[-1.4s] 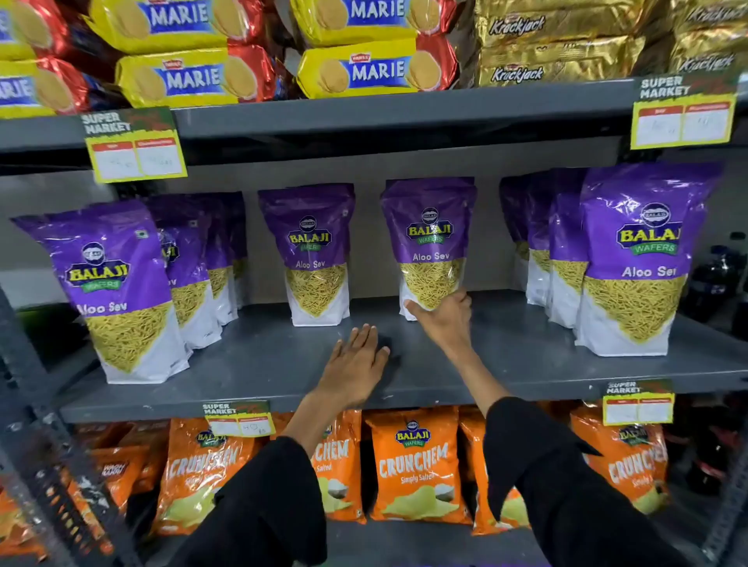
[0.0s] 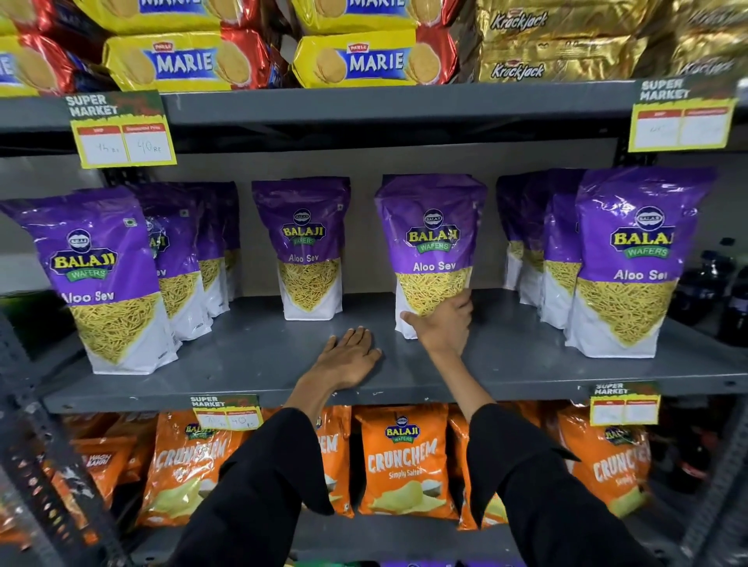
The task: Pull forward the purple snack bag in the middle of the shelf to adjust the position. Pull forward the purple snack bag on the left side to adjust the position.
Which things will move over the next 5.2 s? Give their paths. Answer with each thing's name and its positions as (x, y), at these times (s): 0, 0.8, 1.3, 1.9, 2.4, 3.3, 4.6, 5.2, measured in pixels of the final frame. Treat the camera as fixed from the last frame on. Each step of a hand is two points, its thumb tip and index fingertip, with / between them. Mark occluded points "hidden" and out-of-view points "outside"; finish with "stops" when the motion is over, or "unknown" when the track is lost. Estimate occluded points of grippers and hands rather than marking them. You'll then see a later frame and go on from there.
purple Balaji Aloo Sev bag: (432, 257) (446, 272) (450, 276) (450, 269) (444, 266) stops
purple Balaji Aloo Sev bag: (306, 250) (306, 250) (306, 250) (306, 250) (306, 250) (306, 250) (298, 249) (292, 261)
left hand: (377, 348)/(367, 328) (377, 349)/(367, 330) (379, 350)/(368, 331) (378, 348)/(367, 330) (377, 349)/(367, 330) (357, 341)/(349, 329) (250, 344)/(253, 328) (250, 343)/(252, 326)
right hand: (397, 315)/(466, 293) (409, 343)/(487, 318) (409, 347)/(498, 321) (412, 337)/(492, 313) (408, 332)/(485, 310) (398, 330)/(436, 300) (273, 295)/(341, 280) (264, 312)/(331, 297)

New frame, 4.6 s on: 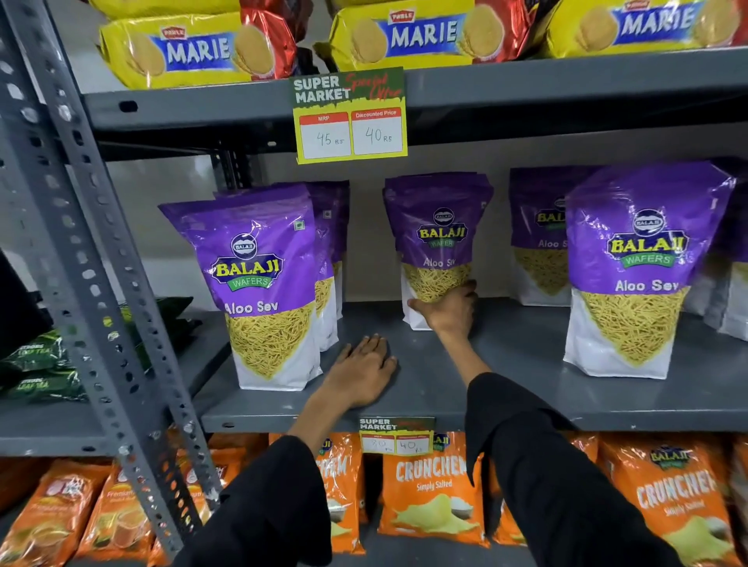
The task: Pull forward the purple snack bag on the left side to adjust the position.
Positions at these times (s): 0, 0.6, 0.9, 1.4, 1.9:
purple Balaji Aloo Sev bag: (438, 251) (449, 266) (451, 274) (449, 282) (452, 283)
left hand: (391, 357)/(383, 338) (392, 356)/(382, 335) (391, 356)/(381, 337) (390, 358)/(381, 338) (387, 351)/(373, 325)
right hand: (406, 301)/(475, 285) (410, 321)/(477, 305) (411, 334)/(483, 312) (405, 345)/(483, 322) (410, 359)/(507, 320)

